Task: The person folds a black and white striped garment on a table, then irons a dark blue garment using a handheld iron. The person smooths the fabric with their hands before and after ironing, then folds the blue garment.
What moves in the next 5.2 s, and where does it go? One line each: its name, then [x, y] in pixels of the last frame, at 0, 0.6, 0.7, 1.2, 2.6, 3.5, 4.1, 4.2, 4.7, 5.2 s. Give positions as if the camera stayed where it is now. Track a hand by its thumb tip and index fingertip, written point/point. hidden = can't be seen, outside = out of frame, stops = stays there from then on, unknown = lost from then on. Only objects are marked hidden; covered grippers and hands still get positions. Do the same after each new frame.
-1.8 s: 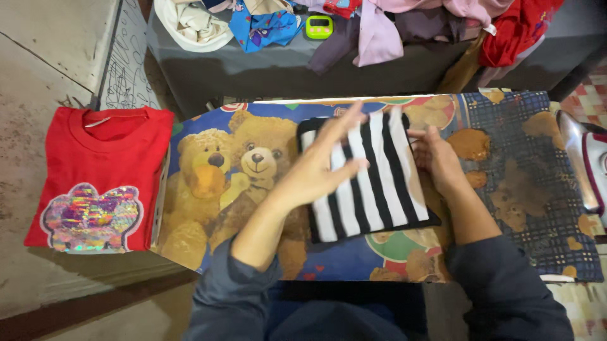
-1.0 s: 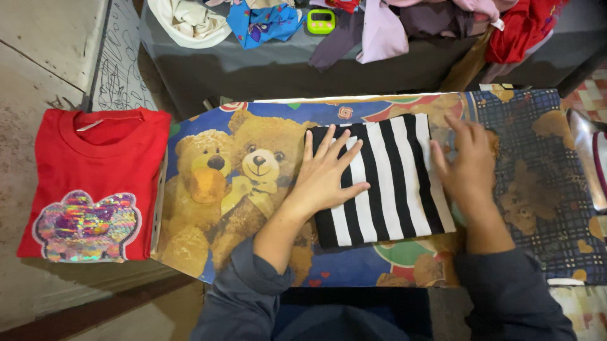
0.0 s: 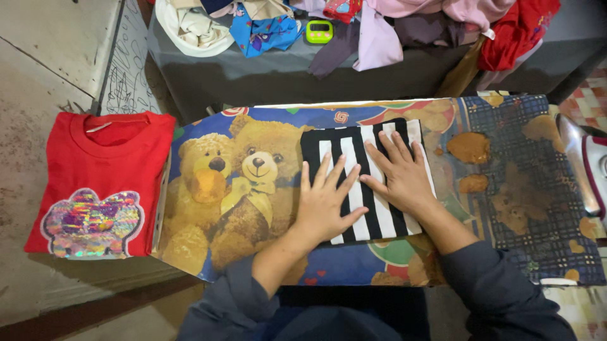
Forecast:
black and white striped shirt: [366, 182] [368, 180] [369, 180] [366, 180] [324, 167] [326, 162] [330, 163] [328, 163] [328, 172] [142, 191]
left hand: [365, 209]/[358, 166] [360, 231]/[346, 179] [356, 235]/[343, 181] [329, 188]/[302, 171] [351, 177]/[335, 137] [262, 130]/[251, 116] [299, 140]/[273, 108] [281, 135]/[248, 107] [291, 184]/[276, 173] [61, 190]/[26, 150]
right hand: [363, 179]/[369, 144] [358, 222]/[351, 165] [363, 244]/[347, 177] [374, 172]/[390, 133] [389, 153]/[392, 136] [369, 105]/[372, 100] [339, 131]/[351, 97] [360, 118]/[371, 107] [348, 148]/[364, 126] [217, 177]/[219, 124]

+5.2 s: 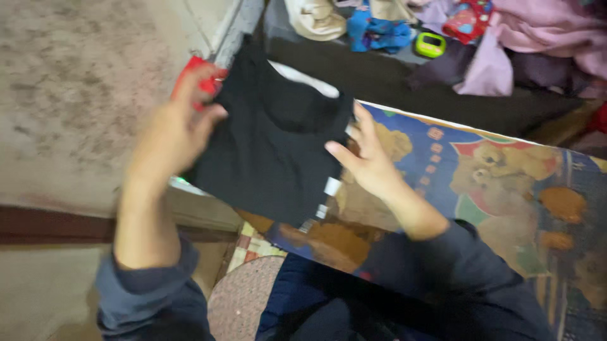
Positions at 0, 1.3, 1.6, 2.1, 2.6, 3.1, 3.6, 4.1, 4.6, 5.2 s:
black and white striped shirt: [270, 137] [211, 132] stops
dark blue garment with red-green trim: outside outside outside outside [398, 25] [433, 76] [439, 124] [468, 154] [539, 172] [549, 165]
left hand: [224, 113]/[214, 71] [333, 79]/[327, 50] [368, 17]/[357, 3] outside outside [430, 191]/[444, 165] [386, 149]/[371, 116] [376, 128]/[376, 113] [409, 177]/[422, 157] [372, 125]/[372, 113]
right hand: [331, 149]/[351, 103] [405, 145]/[408, 127] [408, 147]/[413, 127] [411, 145]/[416, 126] [410, 148]/[414, 130] [453, 124]/[424, 125] [422, 205]/[426, 192] [527, 189]/[537, 161] outside outside

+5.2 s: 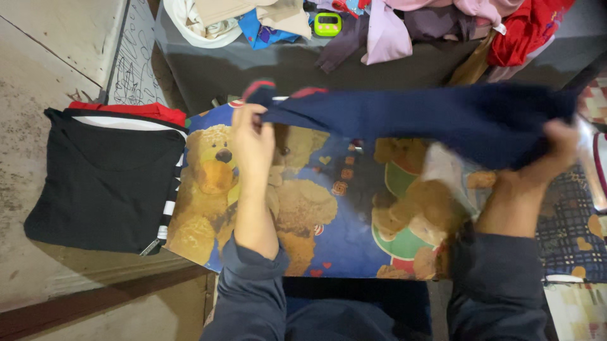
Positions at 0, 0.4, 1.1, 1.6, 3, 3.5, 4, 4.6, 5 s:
dark blue garment with red-green trim: [417, 116] [319, 136] [362, 169] [409, 117] [375, 124] [355, 115] [407, 126] [402, 125] [409, 123]
left hand: [269, 121]/[264, 110] [353, 172]/[352, 137] [349, 205]/[374, 211] [315, 159]/[324, 140] [252, 131]/[225, 91] [233, 124]/[206, 93] [260, 138]/[249, 104] [254, 126]/[245, 101] [308, 148]/[300, 109]
right hand: [541, 133]/[533, 95] [322, 242]/[314, 222] [427, 124]/[430, 120] [523, 109]/[539, 92] [537, 132]/[531, 108] [493, 125]/[498, 119] outside/[603, 121] [576, 118]/[591, 115] [356, 182]/[366, 130]

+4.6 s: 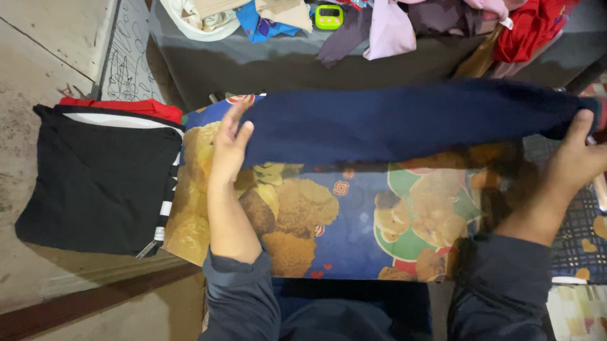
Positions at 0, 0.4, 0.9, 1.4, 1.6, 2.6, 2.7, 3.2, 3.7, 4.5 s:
dark blue garment with red-green trim: [403, 123] [412, 122] [416, 123] [382, 107] [401, 119] [411, 146] [412, 146] [412, 144] [412, 144] [390, 168]
left hand: [251, 125]/[242, 99] [307, 147]/[299, 108] [316, 165]/[316, 113] [233, 132]/[220, 88] [250, 140]/[241, 94] [275, 173]/[269, 135] [272, 167]/[266, 138] [275, 147]/[262, 121] [272, 149]/[259, 125] [250, 189]/[243, 164]
right hand: [581, 115]/[595, 112] [357, 182]/[367, 129] [335, 180]/[354, 126] [532, 136]/[527, 110] [588, 138]/[600, 124] [503, 125]/[515, 110] [480, 126]/[498, 109] [547, 130]/[564, 122] [539, 135]/[560, 127] [547, 197]/[562, 201]

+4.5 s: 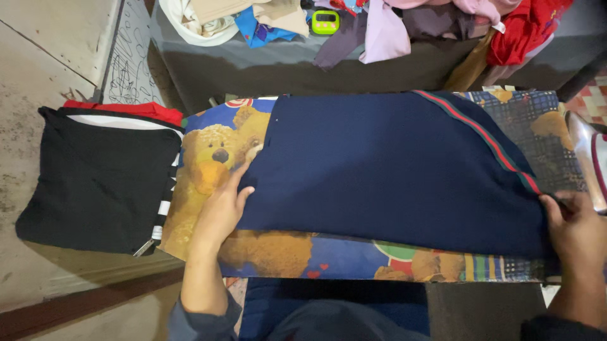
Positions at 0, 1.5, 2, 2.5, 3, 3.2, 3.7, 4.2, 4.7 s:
left hand: [250, 191]/[244, 166] [275, 111]/[277, 102] [277, 113]/[274, 100] [276, 115]/[274, 101] [274, 126]/[271, 112] [282, 134]/[275, 114] [301, 143]/[287, 117] [288, 152]/[266, 124] [323, 141]/[302, 108]
right hand: [546, 203]/[561, 207] [475, 123]/[484, 124] [480, 117]/[489, 117] [536, 182]/[544, 189] [547, 219]/[564, 227] [568, 215]/[578, 223] [478, 155]/[512, 130] [413, 139]/[429, 111] [411, 139]/[429, 111]

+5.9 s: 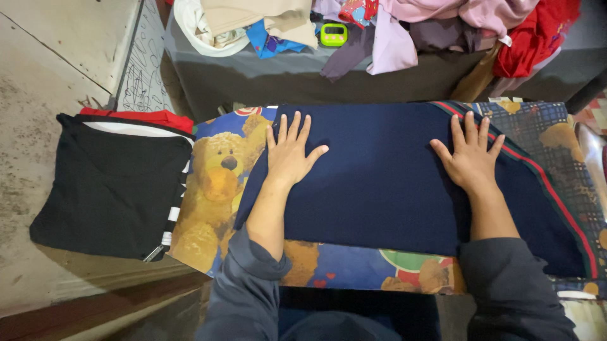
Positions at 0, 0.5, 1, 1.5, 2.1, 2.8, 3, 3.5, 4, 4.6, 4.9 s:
white and red clothes iron: [594, 166] [594, 166] outside outside [332, 180] [317, 213] [319, 218] [376, 129] [323, 217] [441, 133] [388, 163]
left hand: [327, 149]/[306, 116] [326, 148]/[306, 116] [326, 148]/[307, 115] [315, 146]/[299, 116] [272, 138]/[257, 117] [270, 134]/[259, 120] [276, 137]/[259, 120] [277, 136]/[259, 118] [285, 144]/[256, 117] [289, 148]/[257, 117] [283, 141]/[258, 117]
right hand: [432, 143]/[456, 117] [468, 143]/[499, 117] outside outside [336, 165]/[332, 142] [320, 212]/[309, 190] [322, 217]/[312, 191] [370, 109]/[375, 92] [317, 228]/[298, 209] [434, 108]/[443, 90] [383, 154]/[374, 134]

